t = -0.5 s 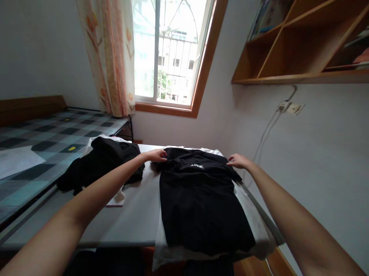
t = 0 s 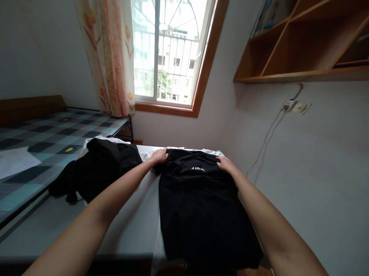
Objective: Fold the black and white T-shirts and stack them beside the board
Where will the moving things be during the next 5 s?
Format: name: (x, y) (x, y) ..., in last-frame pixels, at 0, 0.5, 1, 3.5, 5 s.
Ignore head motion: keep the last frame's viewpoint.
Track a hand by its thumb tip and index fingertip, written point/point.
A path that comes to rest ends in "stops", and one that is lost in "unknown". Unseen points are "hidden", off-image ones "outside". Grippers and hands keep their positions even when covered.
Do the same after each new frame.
left hand: (168, 154)/(168, 151) (170, 150)/(167, 152) (174, 169)/(171, 169) (173, 164)/(172, 165) (161, 149)/(159, 149)
right hand: (218, 163)/(215, 158) (218, 161)/(216, 154) (225, 170)/(222, 169) (226, 165)/(227, 164) (209, 163)/(212, 160)

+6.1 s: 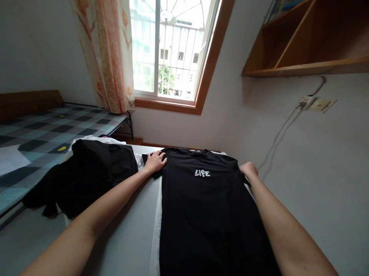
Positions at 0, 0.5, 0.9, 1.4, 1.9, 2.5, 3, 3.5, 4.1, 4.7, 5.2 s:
black T-shirt with white logo: (206, 207) (203, 203) (202, 200) (202, 198) (200, 198) (199, 198) (203, 205) (204, 212) (210, 220) (212, 226) (212, 231)
left hand: (167, 158)/(166, 154) (167, 158)/(165, 154) (167, 158)/(165, 154) (167, 158)/(165, 154) (167, 158)/(165, 154) (167, 158)/(165, 153) (167, 158)/(165, 154) (167, 163)/(169, 161) (167, 228)/(175, 225) (169, 216)/(168, 198) (176, 227)/(167, 222)

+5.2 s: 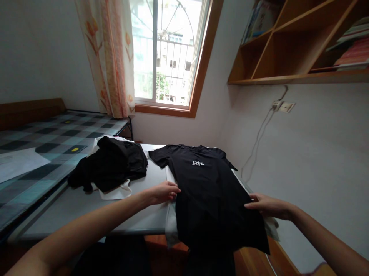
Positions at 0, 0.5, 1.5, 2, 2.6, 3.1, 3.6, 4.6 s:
black T-shirt with white logo: (208, 195) (210, 198) (202, 193) (201, 193) (197, 192) stops
left hand: (183, 192)/(176, 190) (182, 224)/(182, 222) (158, 165)/(161, 159) (176, 164)/(172, 157) (171, 160)/(169, 154) (168, 158)/(169, 158) (168, 174)/(170, 169) (166, 173)/(167, 173)
right hand: (243, 204)/(243, 203) (271, 224)/(253, 213) (210, 174)/(211, 167) (209, 172)/(212, 165) (212, 168)/(212, 164) (233, 178)/(232, 176) (203, 166)/(205, 162) (194, 161)/(199, 158)

